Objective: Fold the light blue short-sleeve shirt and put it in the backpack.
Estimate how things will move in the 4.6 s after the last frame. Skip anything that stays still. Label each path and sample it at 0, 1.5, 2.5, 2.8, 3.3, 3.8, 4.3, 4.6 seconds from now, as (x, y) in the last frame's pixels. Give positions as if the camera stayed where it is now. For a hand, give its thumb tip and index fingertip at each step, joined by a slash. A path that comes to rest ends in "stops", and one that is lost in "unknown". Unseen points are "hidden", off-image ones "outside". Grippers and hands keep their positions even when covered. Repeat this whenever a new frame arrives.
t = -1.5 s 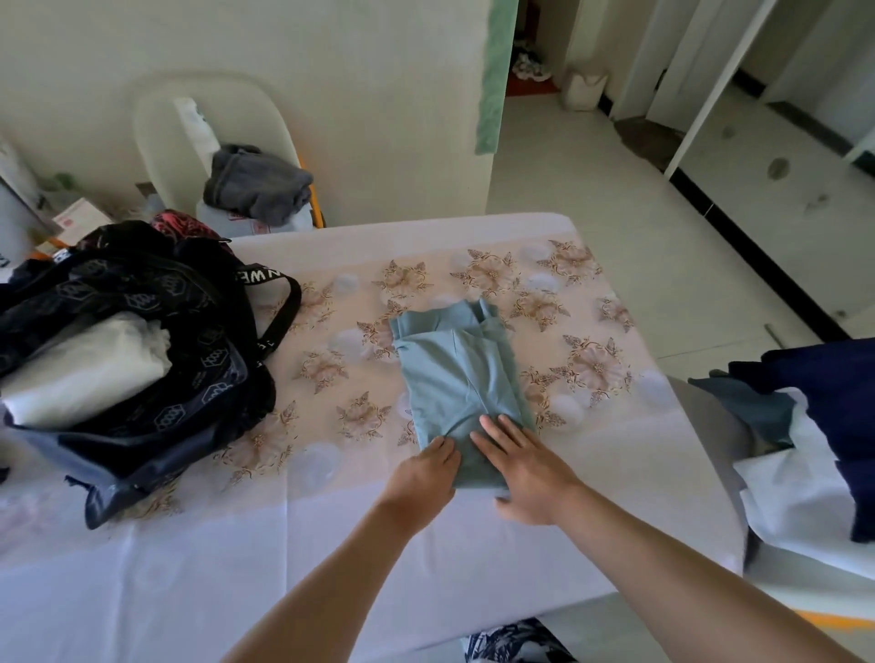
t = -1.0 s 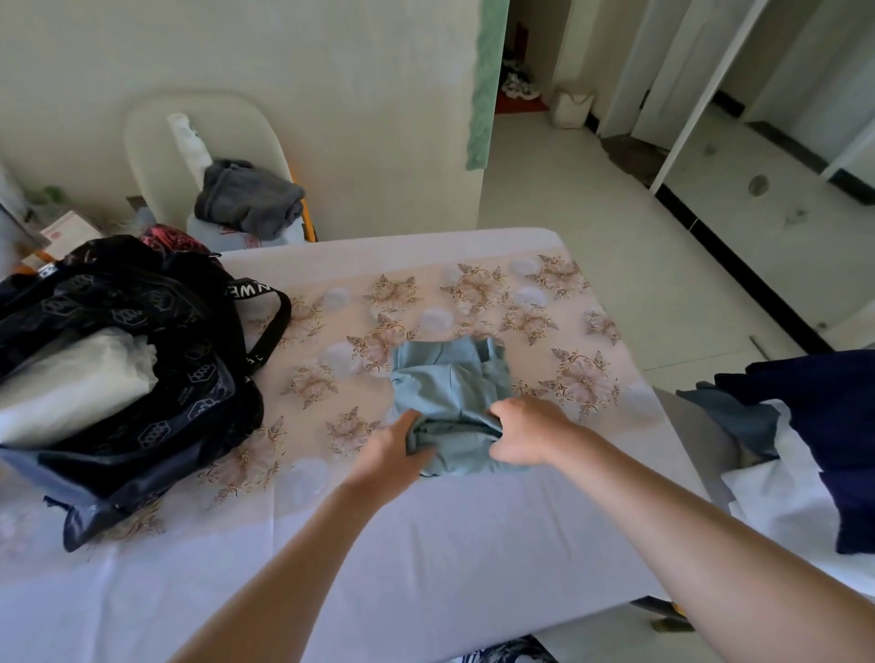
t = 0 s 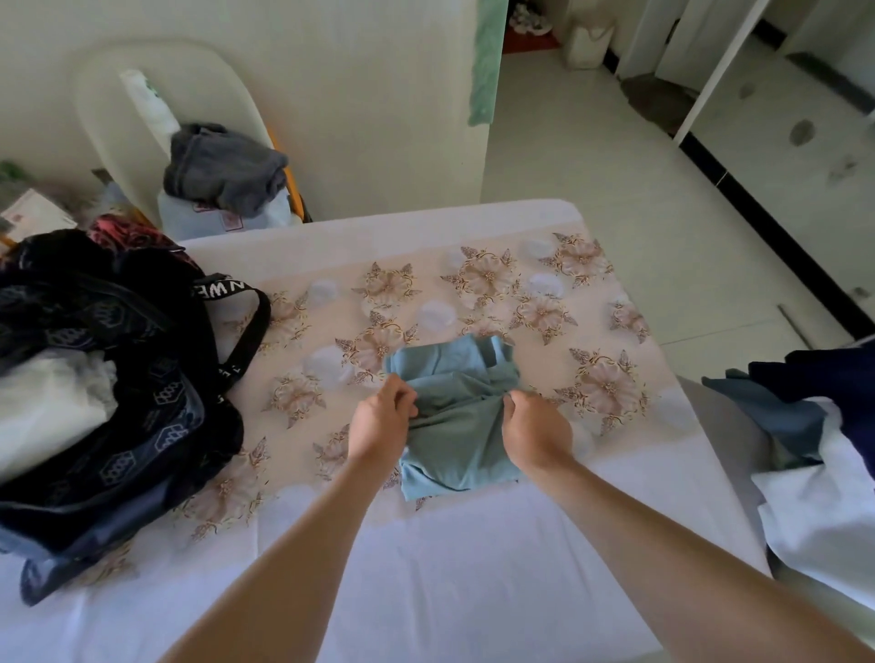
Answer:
light blue short-sleeve shirt: (455, 417) (462, 429) (481, 418) (481, 424) (471, 428) (471, 425) (470, 422) (459, 425)
left hand: (409, 394)/(412, 401) (411, 381)/(403, 387) (405, 416)/(403, 427) (415, 432)/(411, 428) (409, 431)/(400, 438) (403, 442)/(407, 407) (453, 425)/(427, 382) (425, 422)/(402, 401)
right hand: (512, 393)/(511, 411) (495, 379)/(503, 394) (537, 362)/(534, 377) (545, 373)/(545, 385) (542, 407)/(541, 438) (538, 407)/(549, 389) (482, 419)/(503, 377) (474, 438)/(470, 381)

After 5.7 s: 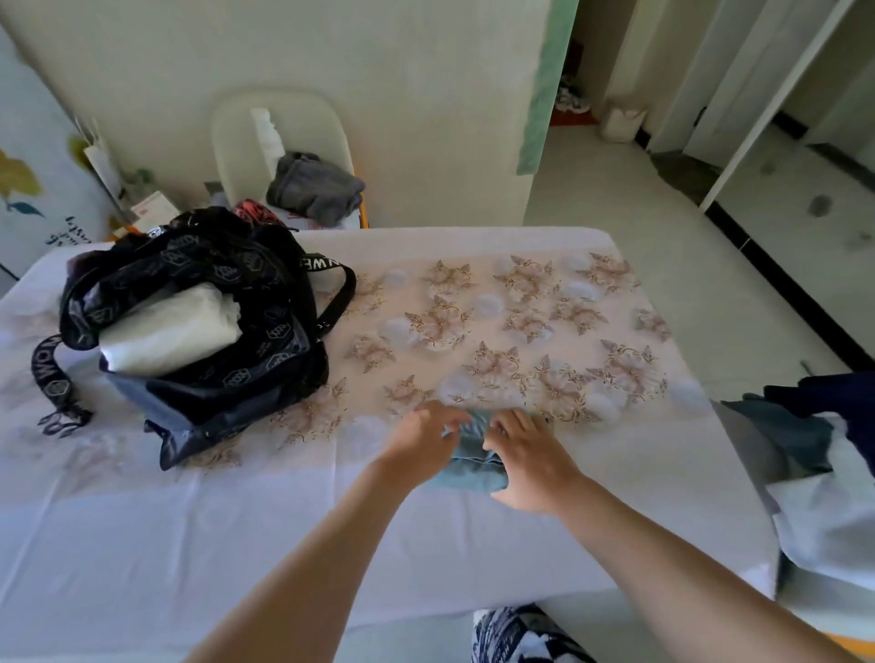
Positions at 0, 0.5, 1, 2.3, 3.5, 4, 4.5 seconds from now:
light blue short-sleeve shirt: (472, 451) (495, 432) (319, 327) (131, 355) (153, 356) (161, 357) (183, 354)
left hand: (453, 431)/(470, 419) (458, 438)/(482, 409) (299, 347)/(327, 322) (119, 392)/(131, 391) (175, 376)/(178, 351) (180, 373)/(189, 349) (434, 319)/(447, 313)
right hand: (504, 501)/(499, 458) (503, 450)/(496, 419) (338, 353)/(320, 303) (162, 368)/(151, 361) (197, 372)/(212, 351) (199, 375)/(216, 348) (471, 329)/(470, 326)

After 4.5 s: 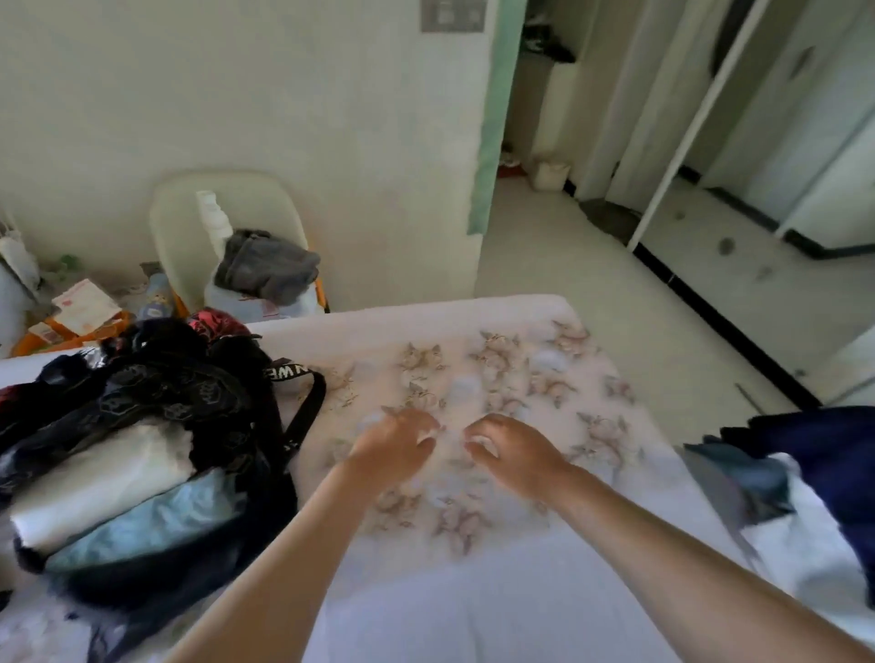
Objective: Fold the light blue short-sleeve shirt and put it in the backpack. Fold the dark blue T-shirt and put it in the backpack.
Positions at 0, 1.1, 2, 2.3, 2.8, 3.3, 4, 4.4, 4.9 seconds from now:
dark blue T-shirt with tree print: (824, 458) outside outside outside outside (630, 453) (609, 443) (609, 450) (582, 500)
left hand: (430, 434)/(440, 421) outside outside outside (786, 304)/(821, 295) (577, 441)/(587, 383) (573, 484)/(571, 480) (519, 499)/(525, 507) (523, 466)/(537, 430)
right hand: (469, 441)/(465, 432) outside outside outside outside (613, 433)/(608, 394) (633, 488)/(634, 488) (567, 490)/(563, 488) (611, 450)/(590, 430)

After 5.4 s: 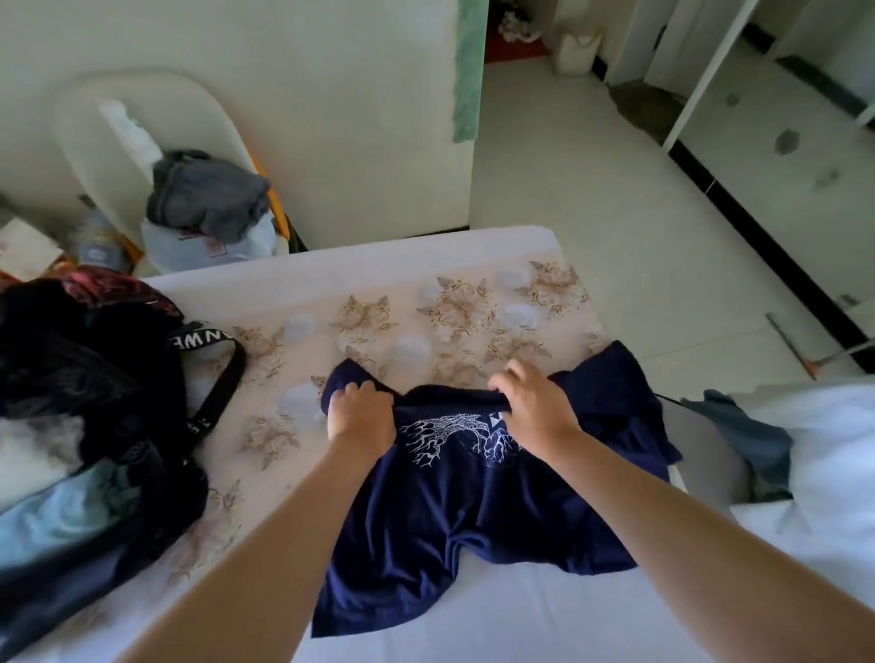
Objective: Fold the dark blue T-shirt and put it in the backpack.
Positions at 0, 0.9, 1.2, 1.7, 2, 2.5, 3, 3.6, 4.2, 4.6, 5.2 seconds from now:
dark blue T-shirt with tree print: (479, 478) (466, 484) (446, 463) (442, 472) (463, 463) (443, 473) (370, 514) (369, 489) (372, 434) (358, 437) (361, 426)
left hand: (376, 418)/(383, 408) (397, 365)/(397, 368) (359, 393)/(380, 370) (372, 485)/(348, 478) (408, 393)/(417, 373) (351, 440)/(357, 418) (263, 468)/(276, 461) (263, 382)/(270, 380) (256, 401)/(254, 357) (213, 390)/(214, 371) (390, 406)/(383, 355)
right hand: (512, 413)/(495, 392) (522, 352)/(512, 332) (486, 416)/(474, 385) (481, 422)/(467, 399) (500, 428)/(497, 377) (451, 454)/(436, 403) (376, 472)/(361, 457) (406, 370)/(417, 367) (373, 382)/(373, 342) (368, 414)/(363, 371) (463, 357)/(466, 351)

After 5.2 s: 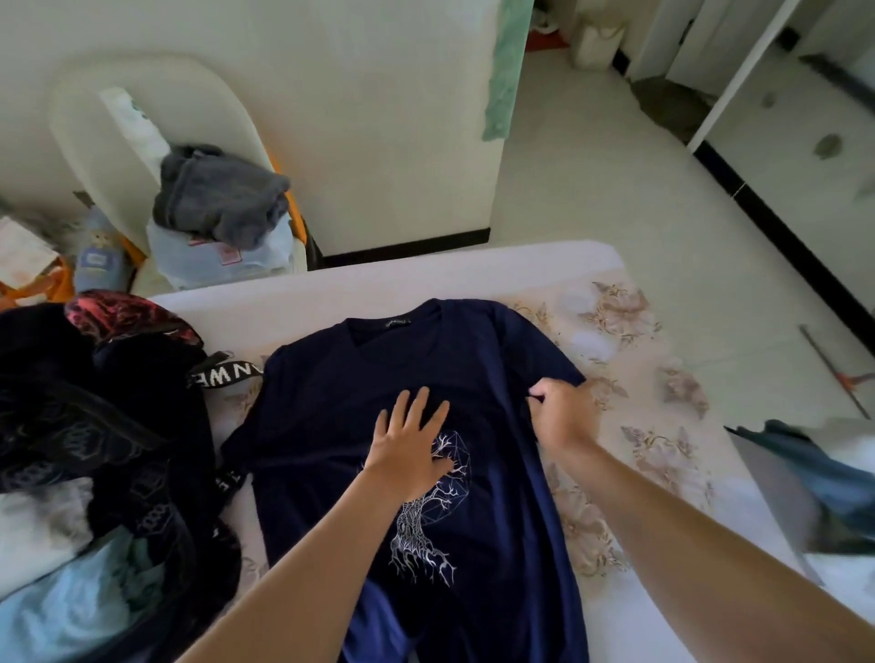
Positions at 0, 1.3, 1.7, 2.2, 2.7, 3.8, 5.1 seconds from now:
dark blue T-shirt with tree print: (417, 478) (430, 571) (423, 582) (434, 586) (509, 615) (494, 551) (465, 530)
left hand: (451, 456)/(441, 395) outside/(383, 653) outside outside outside (434, 613)/(434, 597) (303, 465)/(314, 433)
right hand: (531, 397)/(532, 389) outside outside outside (628, 564)/(622, 568) (527, 511)/(505, 508) (465, 401)/(464, 397)

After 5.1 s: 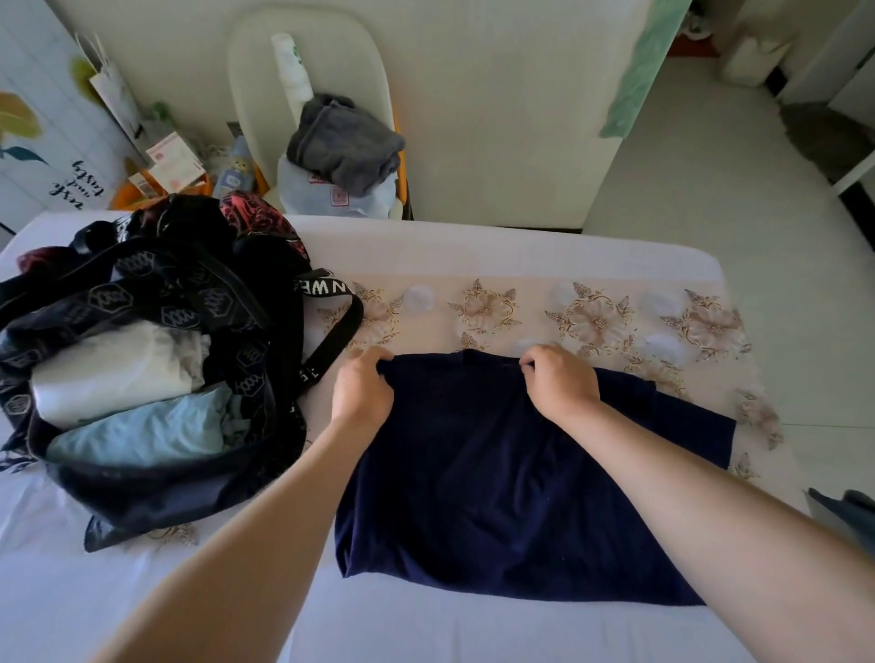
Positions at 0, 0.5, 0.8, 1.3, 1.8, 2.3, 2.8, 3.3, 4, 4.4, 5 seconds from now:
dark blue T-shirt with tree print: (499, 476) (504, 466) (514, 462) (502, 476) (512, 479) (509, 474) (508, 468) (509, 468) (562, 466) (562, 473) (505, 454)
left hand: (372, 376)/(387, 353) (375, 400)/(375, 366) (368, 486)/(348, 506) (306, 521)/(301, 504) (474, 450)/(490, 430) (481, 364)/(484, 345) (458, 361)/(472, 343) (576, 434)/(580, 388) (702, 417)/(744, 408) (637, 368)/(669, 379) (614, 433)/(636, 413)
right hand: (527, 363)/(526, 361) (500, 411)/(492, 374) (455, 492)/(459, 478) (468, 573)/(456, 557) (602, 456)/(581, 422) (607, 418)/(605, 400) (646, 371)/(648, 365) (654, 445)/(665, 402) (726, 428)/(723, 434) (697, 446)/(716, 464) (645, 483)/(641, 468)

